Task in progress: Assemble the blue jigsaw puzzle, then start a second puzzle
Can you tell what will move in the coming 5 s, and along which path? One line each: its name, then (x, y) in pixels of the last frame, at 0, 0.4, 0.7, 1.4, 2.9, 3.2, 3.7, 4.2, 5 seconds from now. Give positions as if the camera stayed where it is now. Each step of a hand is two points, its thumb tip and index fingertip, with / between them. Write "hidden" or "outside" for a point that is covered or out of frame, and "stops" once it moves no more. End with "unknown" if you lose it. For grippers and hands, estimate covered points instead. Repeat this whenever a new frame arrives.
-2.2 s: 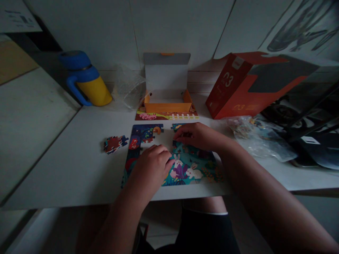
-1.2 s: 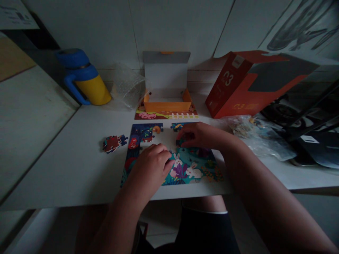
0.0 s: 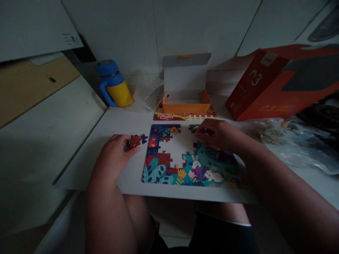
reddish-brown puzzle piece: (135, 140) (133, 140) (142, 139) (165, 147) stops
left hand: (137, 146)/(132, 140) (137, 147)/(129, 140) (144, 146)/(138, 136) (165, 154)/(163, 144) (155, 148)/(161, 148) (157, 150)/(162, 150) (153, 147)/(161, 148) (157, 149)/(161, 152) (156, 149)/(161, 148)
right hand: (197, 135)/(198, 136) (197, 135)/(198, 136) (196, 135)/(197, 136) (197, 138)/(195, 138) (195, 139)/(194, 140) (195, 139)/(194, 140) (194, 141)/(192, 141) (179, 163)/(166, 152) (178, 167)/(166, 152)

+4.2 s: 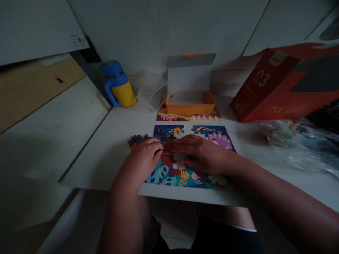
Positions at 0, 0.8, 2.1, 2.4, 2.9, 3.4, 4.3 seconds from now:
left hand: (160, 150)/(164, 152) (159, 150)/(164, 149) (157, 149)/(164, 148) (159, 149)/(164, 149) (163, 151)/(167, 151) (164, 153)/(166, 156) (143, 147)/(138, 138)
right hand: (183, 164)/(170, 153) (182, 169)/(169, 152) (182, 169)/(170, 155) (182, 169)/(170, 157) (181, 170)/(170, 156) (181, 171)/(169, 157) (185, 159)/(176, 151)

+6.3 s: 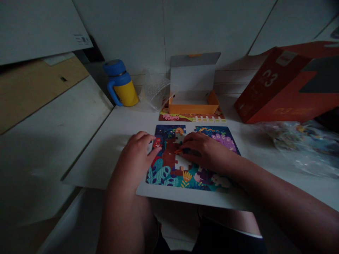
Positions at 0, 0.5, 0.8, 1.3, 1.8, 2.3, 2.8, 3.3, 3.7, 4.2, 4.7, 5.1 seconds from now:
dark blue puzzle piece: (140, 142) (140, 142) (139, 142) (139, 142) (167, 143) (188, 145) (189, 146) (189, 148) (189, 149) (192, 148) (189, 149) (189, 149)
left hand: (158, 148)/(157, 142) (140, 148)/(136, 143) (139, 148)/(135, 144) (140, 147)/(136, 141) (167, 152)/(165, 140) (179, 151)/(188, 152) (178, 152)/(187, 154) (179, 151)/(187, 153) (182, 153)/(188, 148) (182, 154)/(191, 150) (173, 151)/(181, 144) (140, 146)/(135, 141)
right hand: (183, 155)/(178, 150) (186, 150)/(181, 146) (187, 150)/(182, 145) (194, 135)/(190, 136) (189, 148)/(186, 138) (193, 144)/(190, 140) (191, 150)/(185, 144) (192, 152)/(190, 148) (191, 151)/(188, 149) (194, 143)/(191, 143) (197, 144)/(196, 145) (197, 142)/(195, 143)

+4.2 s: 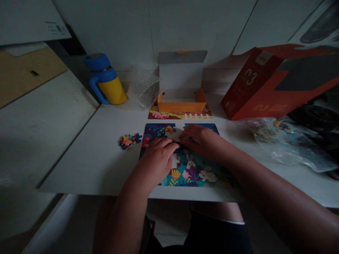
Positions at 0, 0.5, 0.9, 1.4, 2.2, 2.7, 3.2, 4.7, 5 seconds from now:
orange animal puzzle piece: (127, 141) (127, 141) (127, 140) (126, 139) (165, 162) (172, 164) stops
left hand: (171, 152)/(180, 148) (162, 150)/(170, 142) (128, 146)/(123, 141) (127, 146)/(123, 139) (162, 167)/(164, 159) (171, 168)/(176, 166) (171, 167)/(175, 167) (172, 166)/(181, 166) (171, 167)/(177, 157)

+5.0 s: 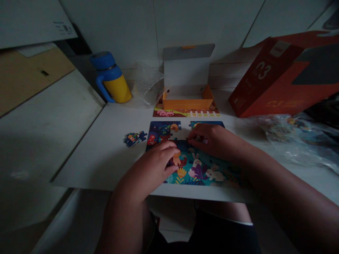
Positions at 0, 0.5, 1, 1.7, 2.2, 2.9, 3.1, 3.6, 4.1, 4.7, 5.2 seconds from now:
navy puzzle piece with orange stripes: (133, 138) (133, 138) (133, 138) (133, 138) (132, 138) (166, 142) (181, 144) (185, 133) (178, 130) (187, 132) (188, 132)
left hand: (176, 165)/(182, 155) (175, 167)/(177, 160) (174, 167)/(177, 159) (172, 160)/(175, 163) (135, 146)/(128, 139) (165, 150)/(163, 138) (178, 155)/(178, 142) (165, 145)/(163, 141) stops
right hand: (190, 143)/(188, 142) (188, 167)/(181, 160) (185, 167)/(180, 157) (186, 161)/(183, 162) (184, 160)/(182, 159) (192, 127)/(190, 125) (185, 142)/(184, 137) (186, 132)/(187, 130) (178, 131)/(178, 131) (188, 132)/(189, 131) (188, 134)/(189, 130)

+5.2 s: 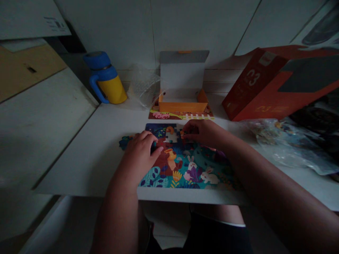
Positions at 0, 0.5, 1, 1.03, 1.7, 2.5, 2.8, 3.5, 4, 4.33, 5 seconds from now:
blue and teal puzzle piece: (125, 142) (125, 142) (126, 141) (126, 141) (128, 139) (171, 138) (183, 123) (181, 127) stops
left hand: (161, 146)/(159, 143) (161, 147)/(159, 144) (130, 146)/(123, 142) (130, 146)/(122, 142) (129, 146)/(122, 138) (165, 148)/(169, 137) (163, 149)/(163, 147) stops
right hand: (184, 137)/(184, 133) (185, 141)/(186, 133) (185, 142)/(185, 138) (185, 142)/(185, 138) (189, 118)/(191, 126) (176, 138)/(172, 132) (188, 124)/(185, 120) (184, 129)/(182, 123) (187, 126)/(183, 122) (189, 129)/(184, 125) (188, 131)/(182, 126)

